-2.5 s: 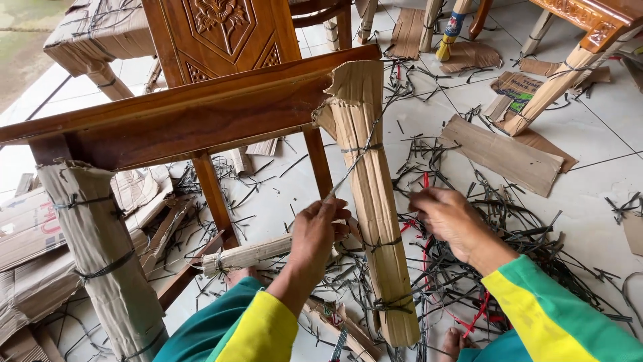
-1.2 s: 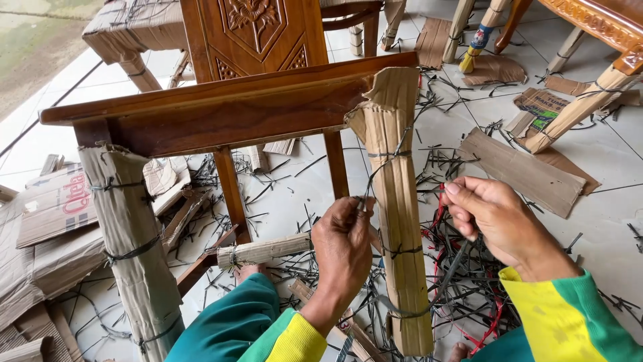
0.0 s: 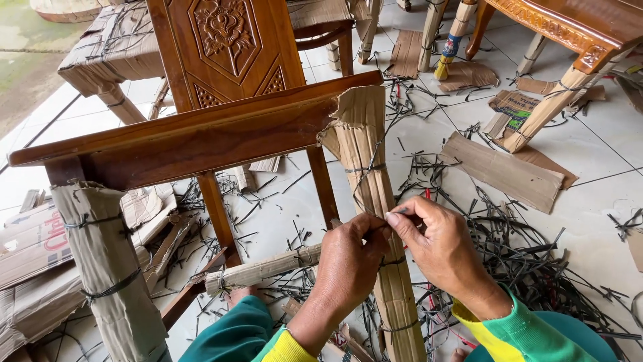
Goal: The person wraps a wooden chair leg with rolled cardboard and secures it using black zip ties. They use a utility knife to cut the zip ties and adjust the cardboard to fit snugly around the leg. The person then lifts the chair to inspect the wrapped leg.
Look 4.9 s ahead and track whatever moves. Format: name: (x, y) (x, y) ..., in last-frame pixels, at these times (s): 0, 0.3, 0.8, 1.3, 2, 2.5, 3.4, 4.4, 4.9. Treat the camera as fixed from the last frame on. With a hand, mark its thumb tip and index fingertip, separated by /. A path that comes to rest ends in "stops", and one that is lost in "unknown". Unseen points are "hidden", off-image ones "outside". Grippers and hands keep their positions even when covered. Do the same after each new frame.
black plastic tie strap: (388, 223) (385, 228) (386, 224) (377, 211) (382, 215) (383, 212) (365, 212) (379, 214) (369, 224)
left hand: (385, 231)/(388, 241) (371, 235)/(382, 238) (373, 226)/(375, 229) (365, 227)/(369, 216) (376, 223)/(372, 220) (375, 217)/(376, 216) (360, 227)/(362, 224) (356, 228)/(352, 228) (374, 228)/(369, 244)
right hand: (391, 216)/(395, 220) (397, 224)/(397, 231) (389, 230)/(399, 235) (396, 211)/(382, 189) (391, 209)/(392, 209) (388, 216)/(379, 204) (361, 228)/(370, 250) (416, 199)/(403, 216) (390, 239)/(379, 244)

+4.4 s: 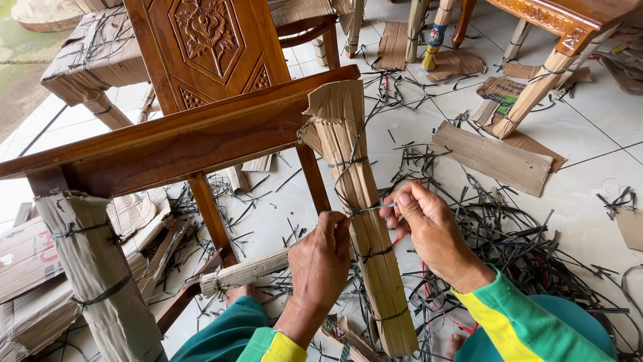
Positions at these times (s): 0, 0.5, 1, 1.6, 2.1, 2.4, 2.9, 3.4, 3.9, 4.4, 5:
black plastic tie strap: (366, 209) (356, 220) (351, 216) (352, 214) stops
left hand: (344, 224)/(340, 225) (361, 223)/(357, 239) (347, 222)/(350, 221) (340, 222)/(341, 209) (347, 235)/(340, 209) (348, 236)/(342, 212) (351, 235)/(342, 215) (352, 230)/(336, 214) (352, 225)/(335, 215) (351, 228)/(353, 226) (338, 224)/(342, 224)
right hand: (400, 193)/(389, 210) (377, 233)/(366, 238) (370, 231)/(365, 228) (371, 234)/(364, 219) (368, 222)/(366, 221) (367, 222)/(360, 215) (365, 222)/(363, 218) (370, 226)/(368, 223) (374, 224)/(370, 218) (369, 220)/(373, 221) (387, 190)/(385, 200)

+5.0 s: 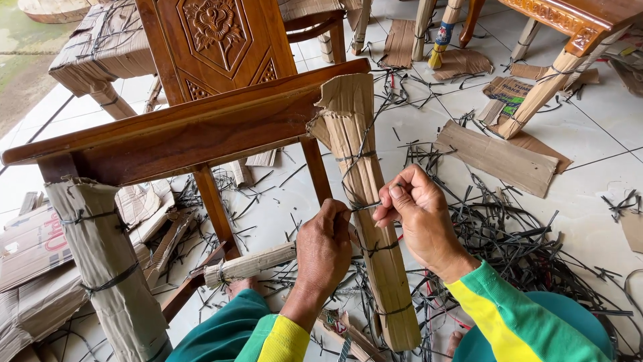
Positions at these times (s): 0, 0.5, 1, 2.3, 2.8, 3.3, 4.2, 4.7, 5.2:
red utility knife: hidden hidden hidden outside (334, 355) (348, 334) (391, 270) (396, 230) (370, 211)
black plastic tie strap: (356, 157) (356, 157) (353, 156) (288, 214) (336, 170) (342, 157) (347, 152) (341, 153) (339, 156)
left hand: (344, 216)/(348, 216) (336, 203)/(339, 205) (331, 173)/(335, 182) (270, 206)/(253, 227) (294, 191)/(295, 202) (321, 166)/(321, 157) (333, 154)/(328, 156) (314, 159)/(315, 167) (322, 175)/(323, 178)
right hand: (394, 183)/(392, 193) (390, 201)/(389, 208) (385, 217)/(380, 220) outside outside unknown

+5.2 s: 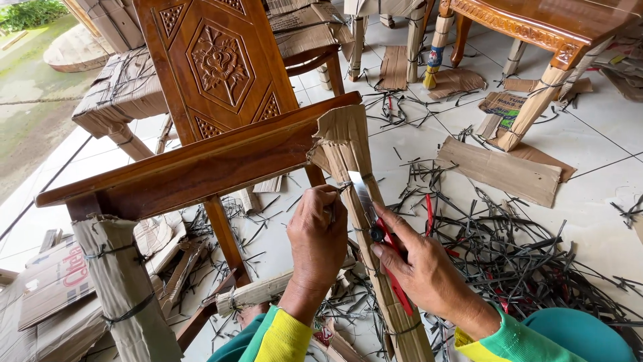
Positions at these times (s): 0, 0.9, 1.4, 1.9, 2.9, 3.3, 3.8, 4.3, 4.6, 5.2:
red utility knife: (379, 234) (369, 268) (435, 228) (426, 231) (381, 277) (376, 270) (363, 309) outside outside outside
black plastic tie strap: (361, 229) (361, 229) (361, 229) (378, 223) (370, 228) stops
left hand: (331, 202)/(333, 206) (319, 192)/(319, 205) (335, 211)/(328, 211) (386, 224)/(359, 228) (341, 247)/(341, 254) (344, 248)/(342, 256) (303, 229)/(306, 241) (333, 262)/(331, 268) (394, 304)/(375, 317) (350, 287)/(340, 270)
right hand: (375, 248)/(375, 202) (365, 281)/(356, 235) (432, 232)/(429, 208) (423, 240)/(424, 213) (384, 291)/(376, 244) (375, 281)/(368, 237) (371, 329)/(354, 279) outside outside (351, 358)/(341, 355)

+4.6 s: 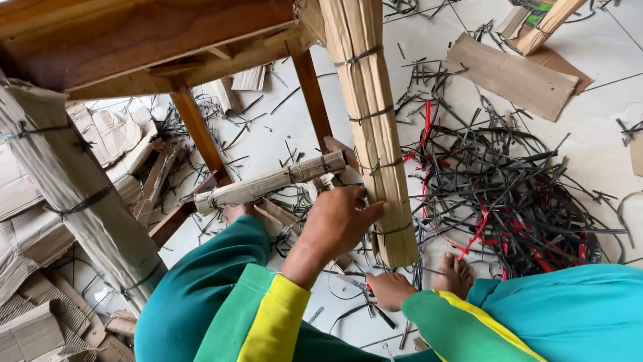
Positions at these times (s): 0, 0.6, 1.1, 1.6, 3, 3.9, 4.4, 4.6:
black plastic tie strap: hidden hidden (343, 264) hidden (397, 202) (411, 170) stops
left hand: (388, 202)/(366, 214) (344, 179)/(332, 162) (333, 179)/(315, 171) (405, 226)/(410, 239) (380, 208)/(376, 225) (350, 176)/(353, 169) (363, 184)/(364, 178) (357, 173)/(356, 167)
right hand: (385, 289)/(373, 288) (335, 253)/(326, 250) (342, 265)/(348, 269) (389, 265)/(405, 277) (420, 195)/(427, 197) (435, 173)/(437, 177) (407, 165)/(402, 169) (402, 167)/(396, 168)

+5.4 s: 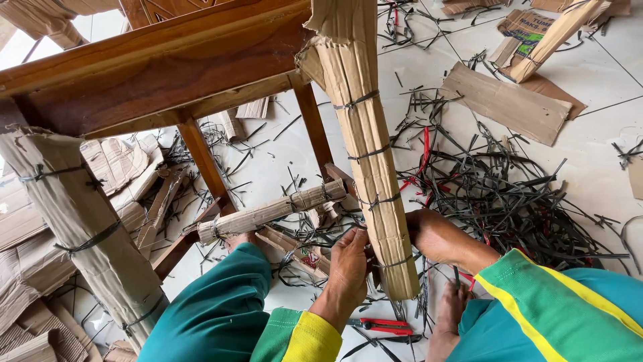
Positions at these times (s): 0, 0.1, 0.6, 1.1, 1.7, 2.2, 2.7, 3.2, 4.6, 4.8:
black plastic tie strap: (368, 241) (367, 236) (365, 233) (411, 228) (386, 247) (376, 235) (375, 238) (385, 232) (386, 241) (392, 237)
left hand: (366, 227)/(375, 231) (366, 225)/(375, 230) (361, 227)/(370, 244) (352, 228)/(363, 243) (358, 228)/(356, 249) (369, 229)/(364, 255) (365, 227)/(357, 253) (387, 243)/(375, 244) (371, 242)/(355, 243) (379, 243)/(357, 239)
right hand: (399, 234)/(400, 247) (400, 232)/(398, 244) (397, 226)/(391, 236) (426, 229)/(413, 241) (361, 318)/(375, 323) (392, 247)/(371, 224) (384, 240)/(372, 229) (385, 225)/(387, 227) (407, 247)/(402, 245) (413, 238)/(402, 213)

